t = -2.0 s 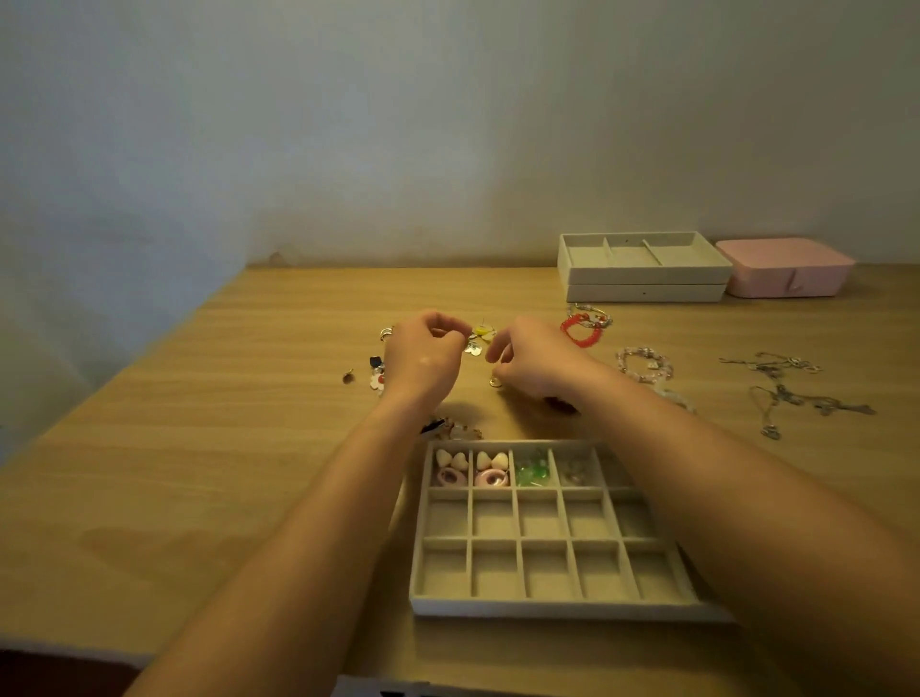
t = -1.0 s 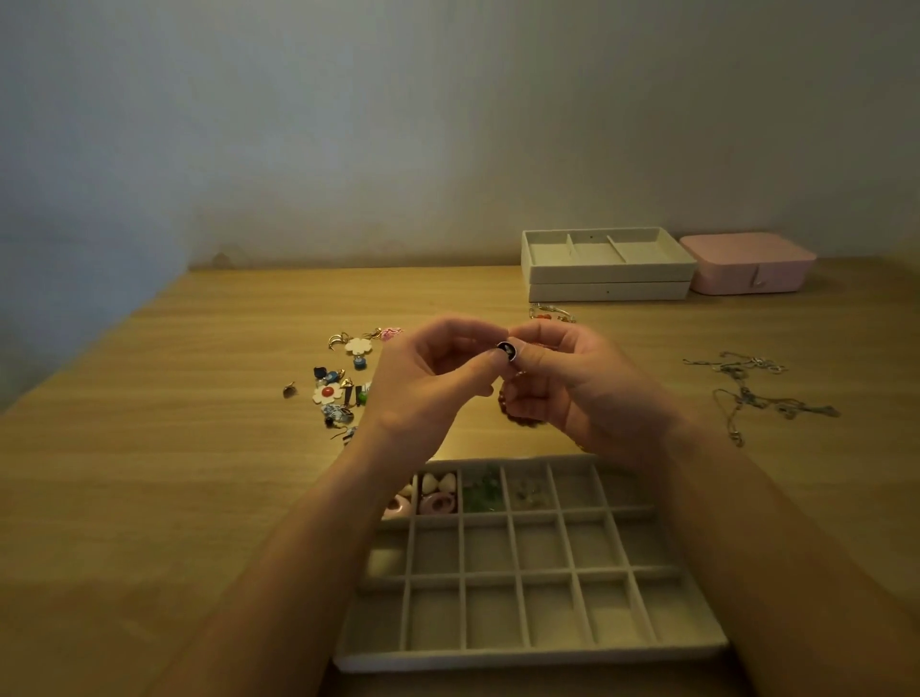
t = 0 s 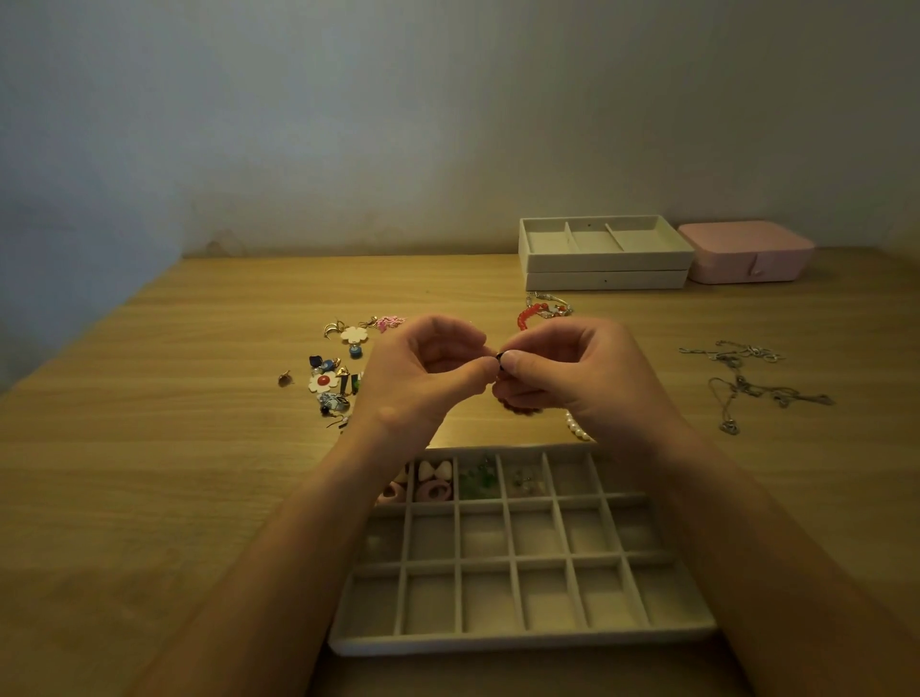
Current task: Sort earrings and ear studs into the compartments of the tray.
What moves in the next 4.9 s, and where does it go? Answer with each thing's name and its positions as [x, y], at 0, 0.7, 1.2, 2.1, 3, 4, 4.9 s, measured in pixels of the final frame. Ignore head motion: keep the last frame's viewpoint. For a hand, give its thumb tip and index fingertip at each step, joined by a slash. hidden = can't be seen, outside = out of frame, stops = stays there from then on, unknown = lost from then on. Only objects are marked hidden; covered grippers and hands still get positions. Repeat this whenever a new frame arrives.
round black heart stud: [500, 358] [577, 457] [559, 469] [562, 480] stops
small dark and gold stud: hidden [471, 333] [471, 333] [471, 333] hidden [466, 336] [465, 365]
left hand: [497, 371]/[484, 343] [515, 431]/[532, 426] [535, 445]/[549, 434] [533, 452]/[573, 462] [335, 420]/[352, 415] [354, 338]/[379, 322] [357, 362]/[371, 351]
right hand: [509, 361]/[501, 352] [573, 447]/[571, 449] [554, 451]/[550, 455] [573, 459]/[554, 461] [406, 368]/[393, 375] [464, 332]/[455, 329] [464, 349]/[455, 351]

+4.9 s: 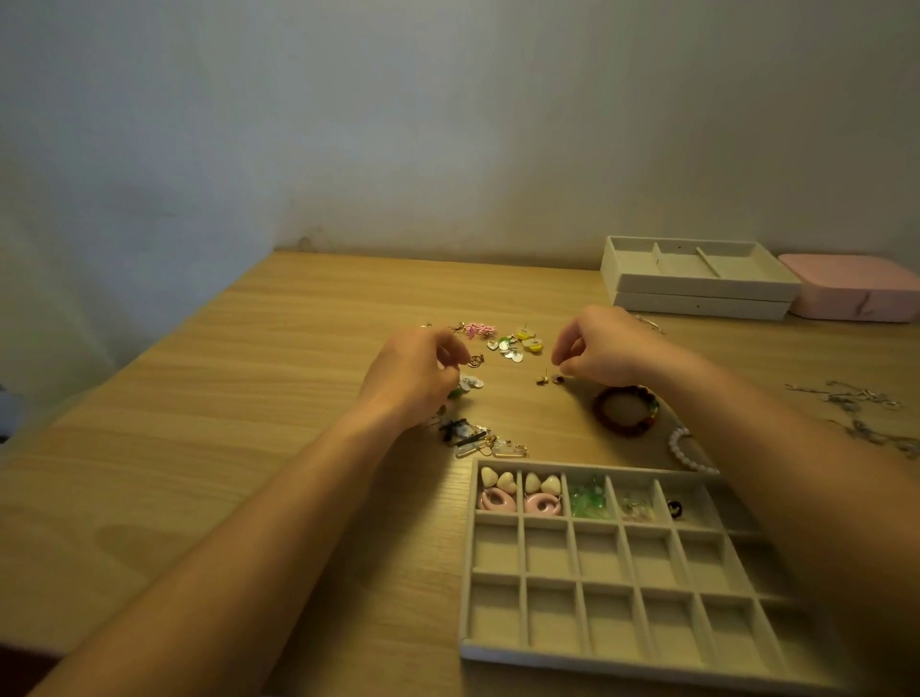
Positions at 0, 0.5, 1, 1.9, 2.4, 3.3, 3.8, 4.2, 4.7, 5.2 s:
square black stud: [380, 376] [380, 376] [380, 376] [380, 376] [411, 373] [485, 366] [502, 393] [491, 404] stops
clear drop hook earring: [509, 448] [497, 439] [512, 422] [522, 421] stops
left hand: [455, 367]/[469, 358] [454, 432]/[464, 423] [409, 426]/[423, 411] [377, 379]/[372, 350] [376, 359]/[380, 360] [480, 379]/[471, 363] [392, 355]/[405, 337] [413, 360]/[419, 359] [407, 360]/[415, 361] [410, 371]/[414, 366]
right hand: [558, 364]/[548, 365] [495, 443]/[493, 431] [494, 410]/[481, 398] [464, 373]/[454, 372] [461, 346]/[452, 350] [485, 367]/[482, 365] [502, 388]/[493, 388] [493, 402]/[481, 402] [473, 354]/[466, 348] [494, 356]/[491, 354]

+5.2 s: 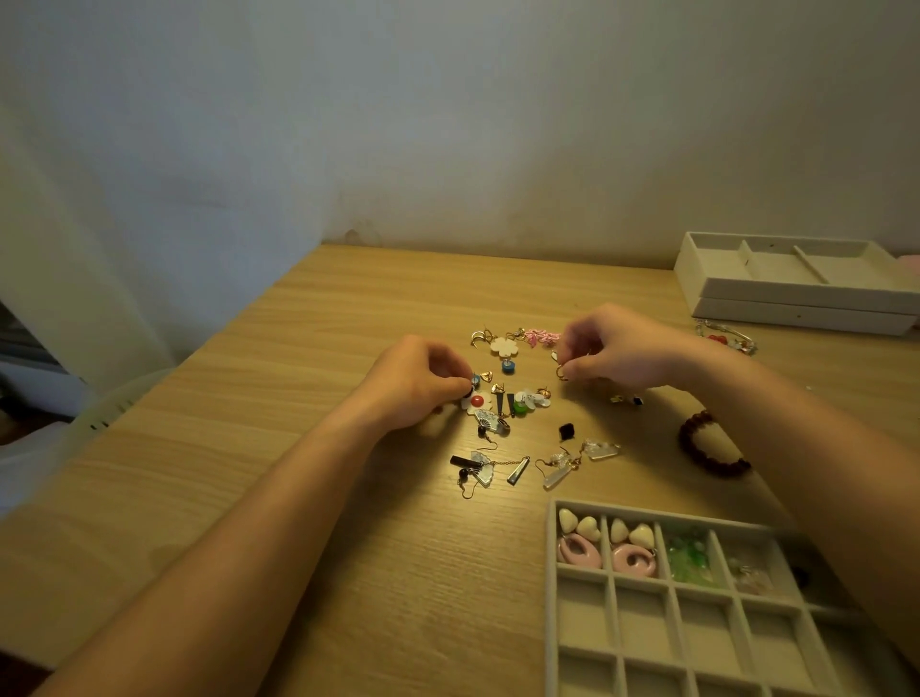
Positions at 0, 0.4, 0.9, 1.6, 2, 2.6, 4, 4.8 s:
square black stud: [467, 394] [455, 413] stops
small gold loop earring: [562, 375] [569, 380] [578, 387] [580, 402] [581, 411] hidden [577, 423] [577, 423]
pink flower earring: [549, 339] [549, 339] [549, 339] [549, 339] [549, 339] hidden [598, 366] [594, 391]
clear drop hook earring: [556, 473] [556, 473] [556, 473] [556, 473] [556, 473] [556, 473] [556, 473] [529, 458]
left hand: [469, 385]/[474, 379] [473, 364]/[470, 376] [486, 346]/[486, 362] [589, 373]/[590, 366] [476, 348]/[490, 341] [446, 379]/[492, 366] [490, 363]/[495, 345] [569, 459]/[567, 428]
right hand: [562, 370]/[559, 368] [546, 377]/[533, 375] [546, 369]/[545, 371] [600, 368]/[582, 379] [586, 399]/[581, 403] [534, 363]/[503, 349] [596, 352]/[583, 346] [593, 458]/[590, 439]

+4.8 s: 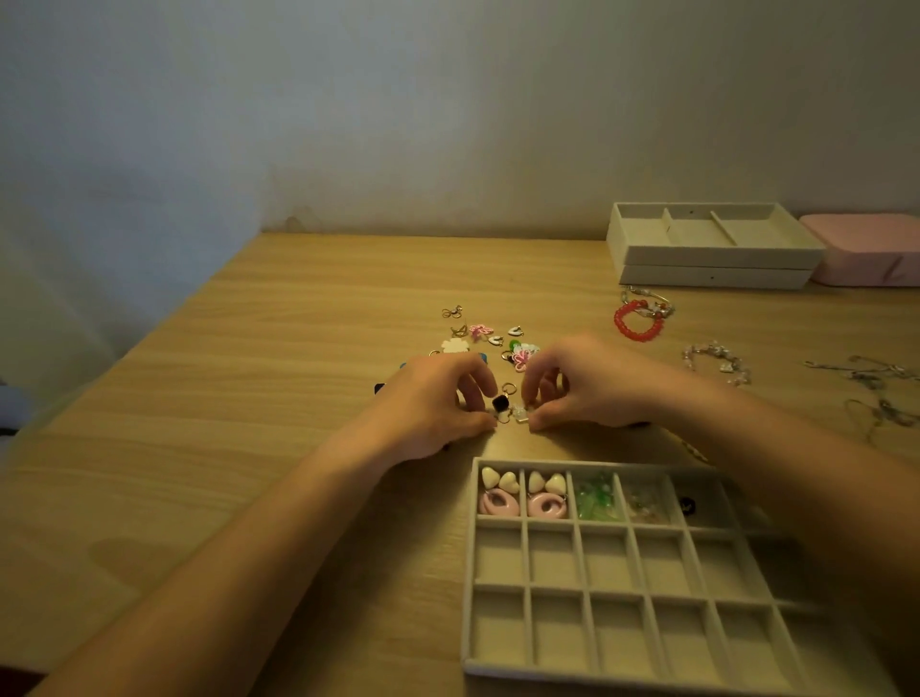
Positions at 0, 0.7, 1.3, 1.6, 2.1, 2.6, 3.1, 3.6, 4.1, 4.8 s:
round black heart stud: hidden hidden hidden hidden hidden [644, 412] [783, 436] [743, 471] [722, 488] [704, 504]
black bar chain earring: [448, 438] [448, 438] [465, 443] [476, 441] stops
clear drop hook earring: [526, 417] hidden hidden [552, 412] stops
clear drop hook earring: [460, 426] [438, 416] [426, 432] [421, 440] stops
left hand: [499, 423]/[496, 395] [423, 396]/[417, 380] [398, 453]/[405, 441] [404, 408]/[425, 375] [471, 374]/[481, 366] [621, 417]/[625, 370] [777, 455]/[763, 443] [737, 460]/[732, 472] [699, 463]/[708, 467] [690, 470]/[697, 475]
right hand: [521, 420]/[519, 404] [475, 396]/[462, 387] [471, 436]/[465, 435] [537, 357]/[515, 356] [528, 365]/[515, 360] [652, 425]/[640, 389] [788, 442]/[769, 421] [728, 460]/[727, 461] [714, 475]/[705, 476] [690, 485]/[684, 482]

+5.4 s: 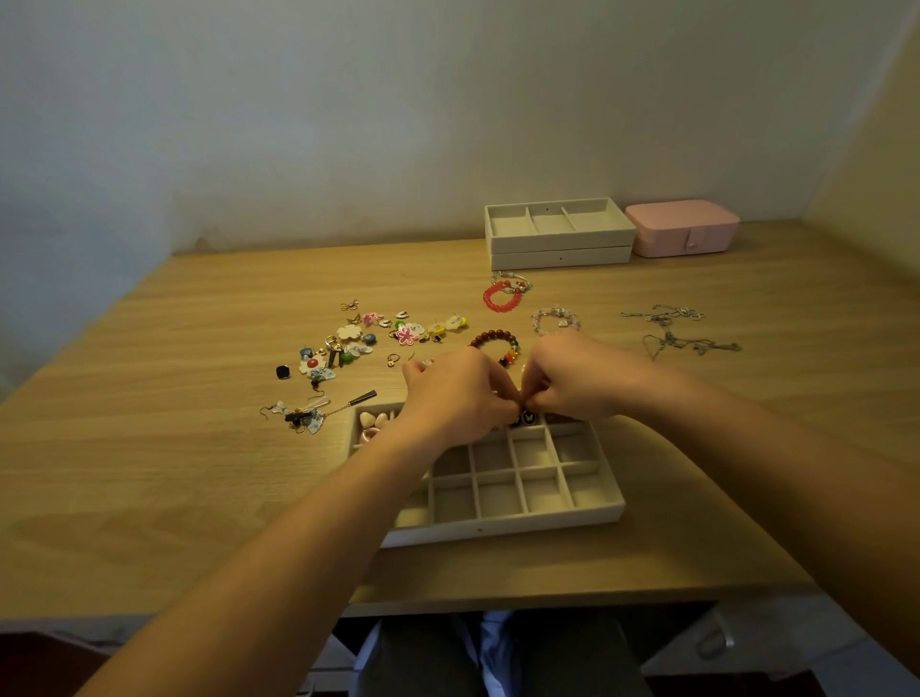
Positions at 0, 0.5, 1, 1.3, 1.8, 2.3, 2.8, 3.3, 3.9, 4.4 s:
square black stud: [414, 371] [414, 371] [414, 371] [414, 371] [414, 371] hidden hidden hidden [441, 325] [505, 329]
left hand: [520, 393]/[520, 391] [511, 375]/[513, 382] [352, 352]/[367, 344] [342, 363]/[353, 360] [394, 359]/[397, 356] [433, 367]/[421, 368] [424, 365]/[414, 368] [414, 346]/[412, 348] [437, 323]/[435, 319] [518, 341]/[508, 326]
right hand: [523, 398]/[517, 404] [524, 383]/[514, 389] [434, 323]/[426, 329] [415, 357]/[418, 349] [433, 362]/[429, 363] [435, 359]/[443, 355] [426, 359]/[416, 363] [426, 350]/[426, 352] [446, 314]/[442, 326] [515, 333]/[508, 324]

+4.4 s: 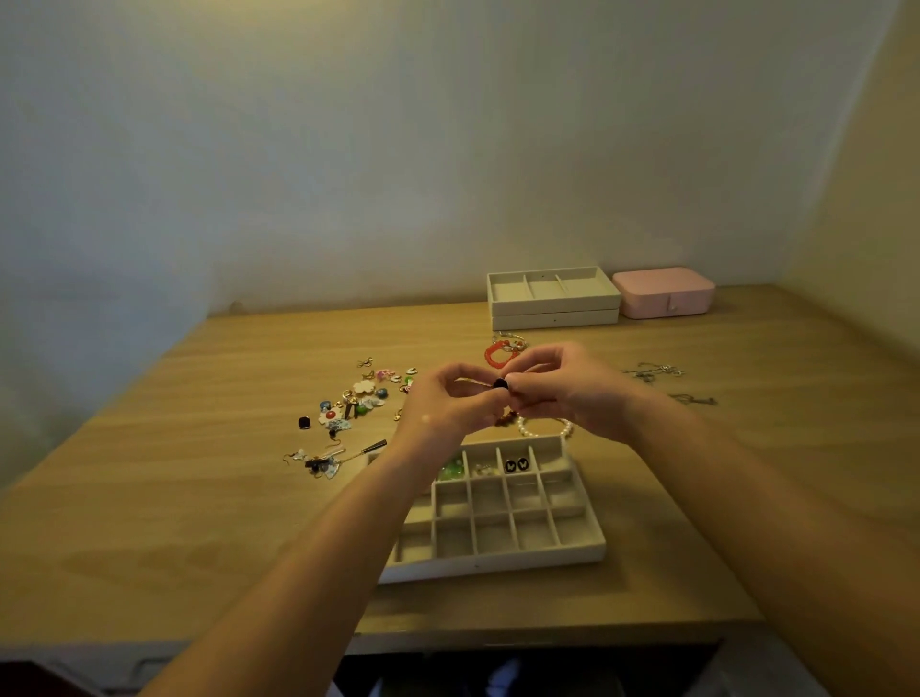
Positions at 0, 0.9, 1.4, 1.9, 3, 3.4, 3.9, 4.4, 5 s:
square black stud: [500, 385] [552, 445] [548, 463] stops
square black stud: [303, 423] [303, 423] [303, 423] [303, 423] [308, 423] [344, 409] [402, 389] [490, 387] [548, 417]
left hand: [511, 395]/[502, 383] [518, 421]/[525, 420] [530, 436]/[543, 441] [515, 434]/[547, 446] [303, 417]/[317, 401] [313, 410]/[313, 408] [400, 397]/[395, 385] [489, 392]/[477, 370] [546, 418]/[532, 402]
right hand: [509, 388]/[503, 381] [548, 434]/[547, 438] [542, 449]/[537, 451] [542, 439]/[539, 454] [367, 394]/[349, 389] [352, 390]/[337, 392] [407, 382]/[404, 375] [498, 380]/[495, 368] [541, 408]/[536, 411]

